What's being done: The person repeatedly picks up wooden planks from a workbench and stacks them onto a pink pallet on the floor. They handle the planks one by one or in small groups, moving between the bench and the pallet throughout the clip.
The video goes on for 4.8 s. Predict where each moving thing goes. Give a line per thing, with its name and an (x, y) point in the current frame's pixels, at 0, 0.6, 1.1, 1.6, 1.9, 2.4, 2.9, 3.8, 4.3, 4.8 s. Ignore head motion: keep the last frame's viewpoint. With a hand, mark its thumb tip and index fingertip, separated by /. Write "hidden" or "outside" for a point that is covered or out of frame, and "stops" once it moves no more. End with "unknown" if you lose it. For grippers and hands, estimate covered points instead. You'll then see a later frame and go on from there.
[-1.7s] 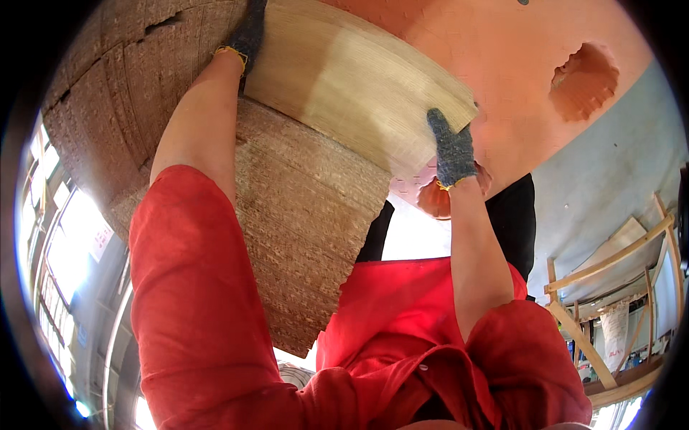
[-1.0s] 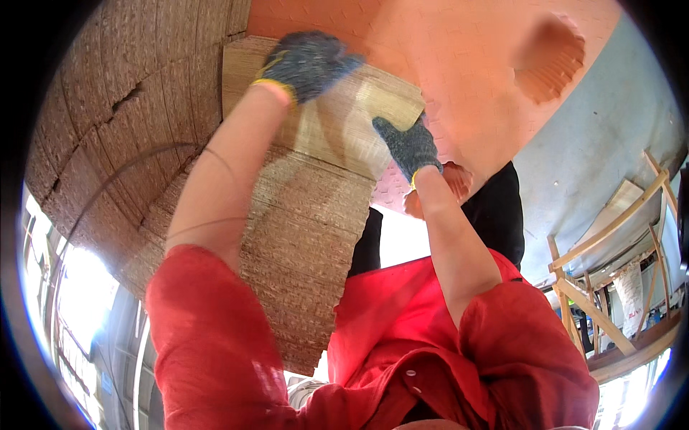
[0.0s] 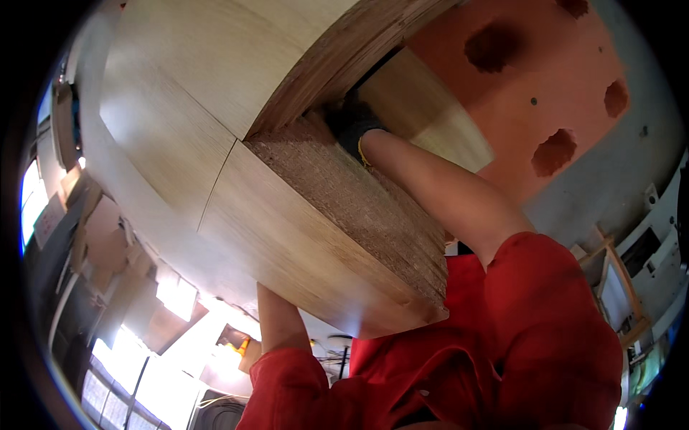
wooden plank: hidden hidden hidden hidden hidden (642, 358) (642, 358) (631, 366) (609, 364) (598, 369)
left hand: (237, 222)/(253, 214) (315, 223)/(327, 222) (320, 239)/(329, 239) (327, 313)/(330, 311) (374, 311)/(374, 310) (435, 268)/(430, 275) (551, 274)/(542, 271) (655, 323)/(657, 316) unknown
right hand: (325, 108)/(340, 93) (386, 144)/(388, 136) (420, 183)/(430, 164) (508, 226)/(512, 210) (562, 253)/(564, 241) (547, 340)/(552, 332) (591, 366)/(592, 363) (629, 355)/(628, 344) (596, 363)/(589, 358) (640, 347)/(638, 340)

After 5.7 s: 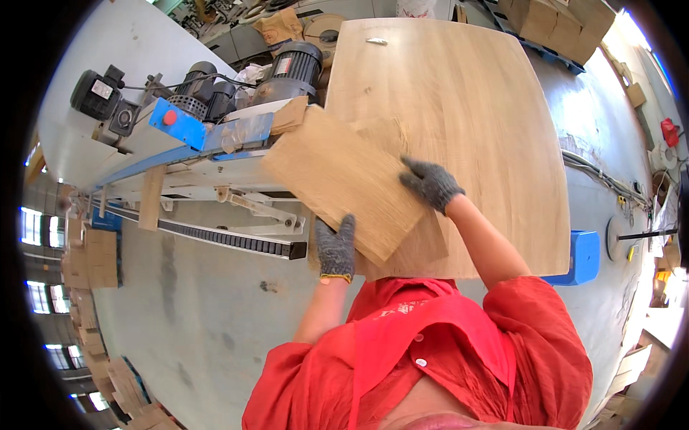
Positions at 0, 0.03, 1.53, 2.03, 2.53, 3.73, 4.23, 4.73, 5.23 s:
stack of wooden planks: (347, 183) (353, 185) (501, 223) (519, 207) (530, 198) (486, 258) (489, 250) (494, 237) (483, 227)
left hand: (349, 216)/(330, 207) (352, 218)/(332, 208) (406, 251)/(397, 237) (436, 283)/(448, 266) (432, 289)/(431, 270) (455, 311)/(419, 292) (471, 306)/(411, 282) (428, 290)/(419, 265) (468, 289)/(411, 277)
right hand: (402, 177)/(409, 157) (406, 186)/(413, 163) (564, 212)/(555, 208) (565, 184)/(559, 190) (562, 170)/(555, 186) (527, 192)/(518, 180) (536, 201)/(527, 177) (553, 198)/(543, 169) (536, 184)/(530, 167)

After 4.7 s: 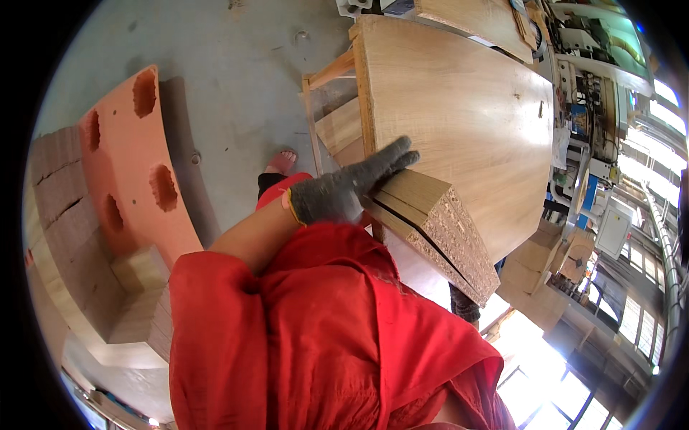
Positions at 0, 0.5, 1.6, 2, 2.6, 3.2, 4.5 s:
stack of wooden planks: (433, 236) (429, 218) (173, 275) (150, 264) (144, 271) (138, 274) hidden
left hand: (353, 177)/(411, 158) (395, 230)/(408, 151) (137, 281)/(140, 272) (112, 273)/(118, 275) (118, 275)/(121, 284) (136, 271)/(130, 272) (230, 257)/(225, 233)
right hand: (449, 283)/(472, 265) (444, 261)/(459, 251) (213, 260)/(213, 241) (174, 253)/(180, 242) (162, 277)/(170, 258) (163, 276)/(168, 252) (374, 156)/(408, 134)

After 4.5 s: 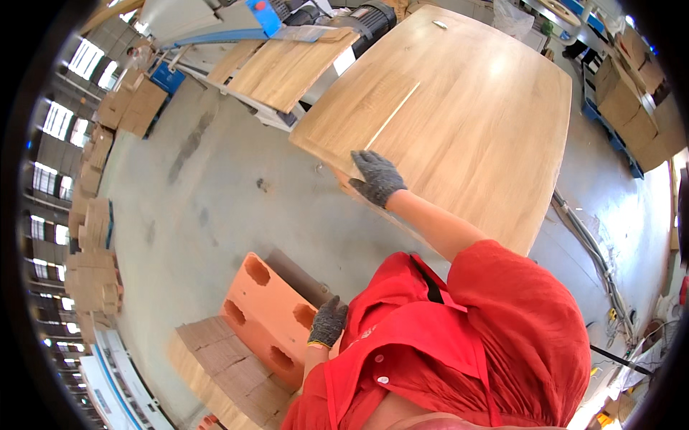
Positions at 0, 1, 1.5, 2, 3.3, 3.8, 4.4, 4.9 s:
wooden plank: (368, 116) (333, 103) stops
wooden plank: (269, 67) (269, 67) (315, 83) (356, 114) hidden hidden hidden hidden
stack of wooden planks: hidden (200, 30) (200, 30) (200, 30) (200, 30) (249, 56) (310, 35) (357, 62)
left hand: (345, 312)/(336, 299) (283, 129)/(276, 118) (260, 102)/(254, 95) (249, 146)/(245, 141) (262, 127)/(260, 118) (224, 203)/(223, 200) (317, 115)/(314, 97) (350, 136)/(336, 130)
right hand: (354, 181)/(357, 153) (375, 124)/(392, 106) (355, 96)/(358, 96) (370, 96)/(389, 89) (364, 105)/(377, 100) (278, 65)/(284, 68) (382, 121)/(382, 141) (395, 117)/(424, 114)

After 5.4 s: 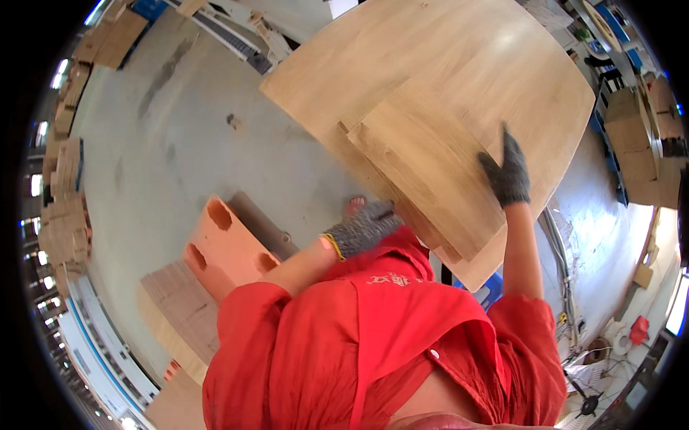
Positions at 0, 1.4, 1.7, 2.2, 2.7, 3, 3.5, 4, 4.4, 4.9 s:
wooden plank: (379, 181) (379, 181) (379, 181) (391, 186) (413, 182) (408, 174) (262, 102) (431, 76) (511, 109) (511, 109)
stack of wooden planks: (431, 172) (461, 200) (464, 202) (470, 209) (485, 228) (481, 229) (456, 217) (428, 196) (424, 194) (429, 179)
left hand: (389, 222)/(391, 207) (325, 178)/(348, 187) (342, 206)/(355, 200) (355, 215)/(353, 199) (371, 202)/(371, 192) (360, 184)/(361, 170) (166, 139)/(157, 125) (342, 64)/(354, 65) (366, 170)/(347, 166) (372, 196)/(357, 145)
right hand: (483, 155)/(509, 126) (541, 215)/(524, 219) (542, 217)/(524, 220) (542, 227)/(528, 231) (529, 262)/(518, 263) (521, 273)/(512, 270) (520, 242)/(520, 237) (493, 220)/(511, 217) (483, 219)/(514, 213) (515, 224)/(524, 204)

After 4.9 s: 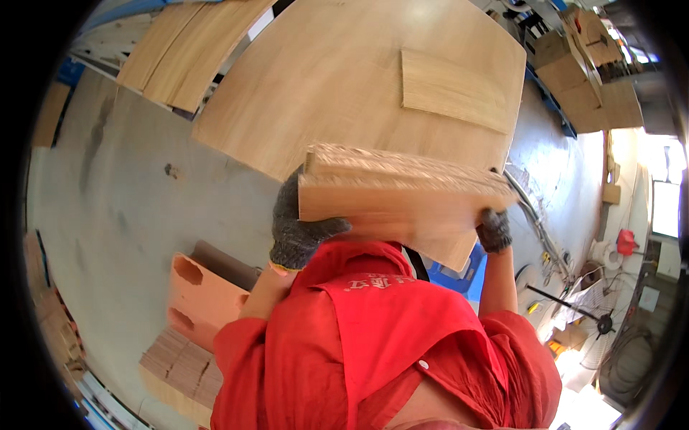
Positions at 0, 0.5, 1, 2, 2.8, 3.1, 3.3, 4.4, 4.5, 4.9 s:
wooden plank: (454, 91) (454, 91) (454, 91) hidden hidden hidden hidden (452, 92) (453, 96) (437, 130)
stack of wooden planks: (404, 196) (406, 185) (413, 173) (284, 360) (285, 381) (284, 379) (284, 379) hidden hidden hidden
left hand: (346, 223)/(314, 174) (355, 219)/(317, 150) (358, 195)/(322, 144) (274, 377)/(277, 372) (306, 419)/(300, 429) (308, 418)/(303, 429) (308, 418)/(307, 427) (274, 282)/(268, 275) (270, 273)/(262, 264) (365, 120)/(362, 98)
right hand: (485, 202)/(488, 180) (488, 201)/(494, 174) (492, 194)/(505, 164) (297, 324)/(293, 312) (293, 367)/(293, 356) (296, 361)/(294, 347) (310, 343)/(303, 333) (424, 80)/(442, 53) (428, 81)/(446, 58) (408, 93)/(429, 74)

